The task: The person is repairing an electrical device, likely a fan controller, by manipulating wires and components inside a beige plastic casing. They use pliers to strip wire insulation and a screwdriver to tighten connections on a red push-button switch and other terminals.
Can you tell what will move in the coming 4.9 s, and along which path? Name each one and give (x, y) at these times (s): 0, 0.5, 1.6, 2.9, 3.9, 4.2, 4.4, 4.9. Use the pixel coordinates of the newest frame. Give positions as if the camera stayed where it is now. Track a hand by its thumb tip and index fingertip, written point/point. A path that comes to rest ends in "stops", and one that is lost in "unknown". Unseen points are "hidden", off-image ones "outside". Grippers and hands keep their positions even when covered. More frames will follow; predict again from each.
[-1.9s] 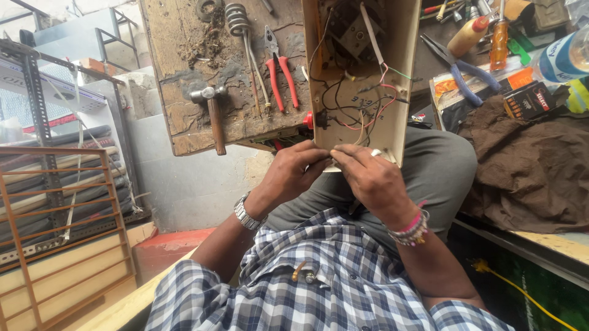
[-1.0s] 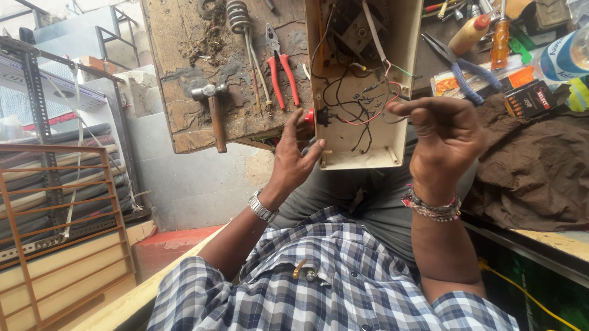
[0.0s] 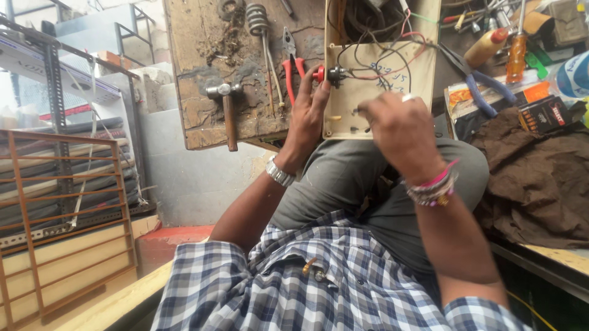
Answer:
beige plastic casing with motor and wiring: (381, 57) (351, 37) (296, 23) (295, 25) (292, 22) (298, 20) (325, 32) (370, 40)
left hand: (324, 85)/(321, 67) (291, 64)/(301, 52) (242, 76)/(258, 76) (252, 85)/(249, 75) (261, 94)/(251, 72) (264, 93)/(254, 67) (277, 94)/(269, 57) (317, 105)/(300, 54)
right hand: (363, 116)/(362, 111) (353, 57)/(357, 59) (221, 35)/(224, 27) (219, 42)/(222, 37) (230, 36)/(231, 29) (255, 38)/(256, 30) (315, 44)/(315, 35) (333, 71)/(333, 61)

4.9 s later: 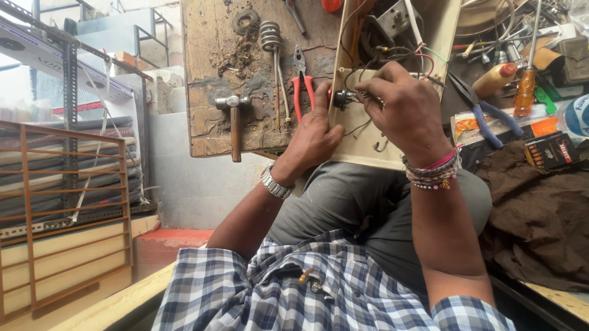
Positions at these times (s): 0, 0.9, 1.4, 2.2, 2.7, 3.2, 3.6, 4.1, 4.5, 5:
beige plastic casing with motor and wiring: (394, 70) (387, 74) (389, 69) (390, 71) (322, 53) (298, 48) (303, 48) (373, 63) (400, 74) (401, 76)
left hand: (337, 126)/(325, 76) (330, 117)/(325, 78) (333, 118)/(326, 77) (332, 122)/(325, 79) (280, 106)/(276, 71) (269, 114)/(261, 83) (274, 116)/(264, 81) (322, 120)/(309, 74) (338, 131)/(330, 83) (338, 133)/(331, 85)
right hand: (358, 97)/(359, 88) (369, 96)/(372, 95) (363, 104)/(364, 98) (357, 110)/(360, 104) (311, 82)/(304, 66) (273, 96)/(260, 82) (289, 96)/(272, 80) (366, 87)/(368, 86) (365, 103)/(364, 95) (363, 106)/(362, 97)

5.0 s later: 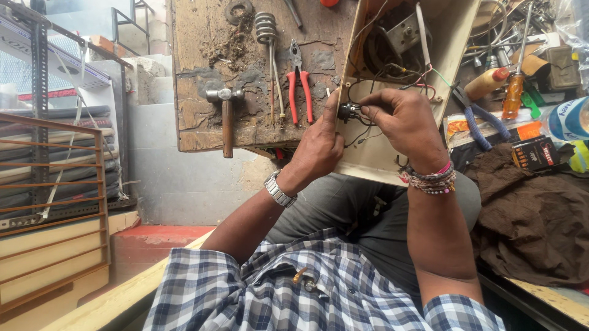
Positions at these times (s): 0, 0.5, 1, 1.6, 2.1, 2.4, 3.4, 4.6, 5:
beige plastic casing with motor and wiring: (403, 81) (403, 81) (403, 83) (401, 84) (401, 85) (403, 93) (405, 99) (400, 83) (402, 83)
left hand: (336, 135)/(332, 86) (336, 135)/(333, 86) (335, 137)/(333, 88) (336, 136)/(331, 85) (336, 138)/(332, 90) (336, 148)/(335, 100) (336, 153)/(334, 106) (351, 130)/(334, 76) (344, 134)/(326, 83)
right hand: (364, 109)/(363, 101) (362, 111)/(361, 102) (355, 112)/(361, 108) (392, 138)/(391, 134) (371, 142)/(370, 134) (376, 109)/(385, 101) (366, 124)/(373, 118) (453, 78)/(455, 76) (459, 91)/(469, 81)

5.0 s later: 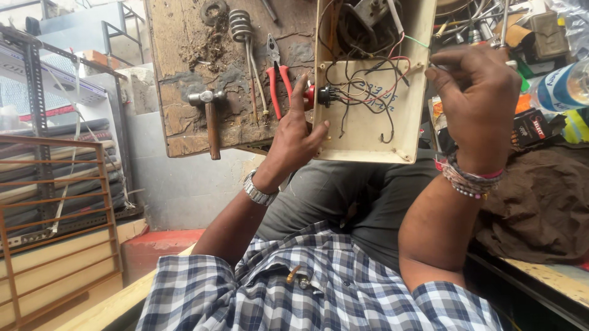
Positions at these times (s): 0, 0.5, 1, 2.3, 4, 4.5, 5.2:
left hand: (323, 125)/(299, 75) (325, 126)/(296, 75) (334, 90)/(342, 54) (319, 7)/(319, 13) outside/(273, 4) (345, 144)/(334, 140) (372, 139)/(377, 129)
right hand: (427, 69)/(435, 59) (391, 95)/(402, 91) (403, 74)/(410, 73) (384, 67)/(392, 75) (470, 65)/(483, 52) (386, 103)/(391, 92) (413, 107)/(423, 99)

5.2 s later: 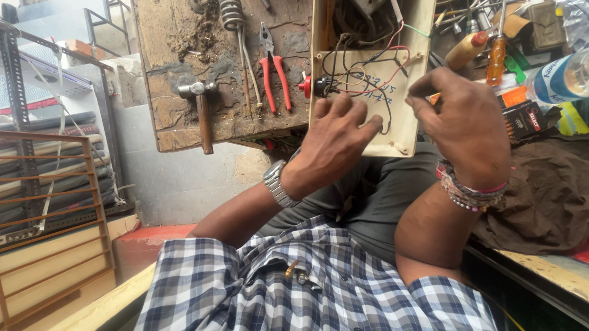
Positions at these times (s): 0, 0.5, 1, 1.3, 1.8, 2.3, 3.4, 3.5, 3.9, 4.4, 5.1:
left hand: (366, 131)/(371, 122) (349, 126)/(346, 121) (318, 117)/(306, 89) (320, 119)/(310, 92) stops
right hand: (407, 99)/(417, 90) (354, 132)/(358, 118) (340, 106)/(341, 99) (341, 102)/(343, 95) (339, 102)/(344, 96) (343, 97)/(362, 90) (388, 94)/(395, 90) (391, 85)/(397, 81) (369, 108)/(372, 100) (361, 131)/(357, 129) (396, 70)/(393, 67)

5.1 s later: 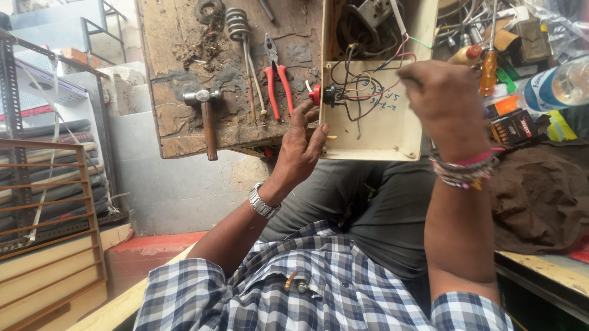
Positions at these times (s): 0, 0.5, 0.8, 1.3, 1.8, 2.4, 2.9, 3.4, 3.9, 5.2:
beige plastic casing with motor and wiring: (377, 68) (378, 66) (377, 66) (376, 65) (361, 81) stops
long thin dark wire: (391, 63) (423, 20) (484, 17) (510, 15) hidden hidden (291, 63) (349, 51) (426, 35) hidden
left hand: (325, 128)/(314, 99) (326, 127)/(313, 100) (325, 127)/(313, 100) (324, 131)/(314, 101) (307, 140)/(297, 125) (294, 87)/(275, 58) (268, 80)/(268, 55) (347, 75)/(367, 51) (386, 35)/(389, 24) (159, 36)/(167, 34)
right hand: (401, 77)/(398, 74) (444, 19)/(442, 17) (569, 9)/(551, 19) (579, 36)/(562, 39) (469, 161)/(453, 154) (430, 101)/(435, 75) (404, 111)/(407, 81) (460, 57)/(467, 53) (466, 57)/(472, 53) (513, 52)/(516, 58)

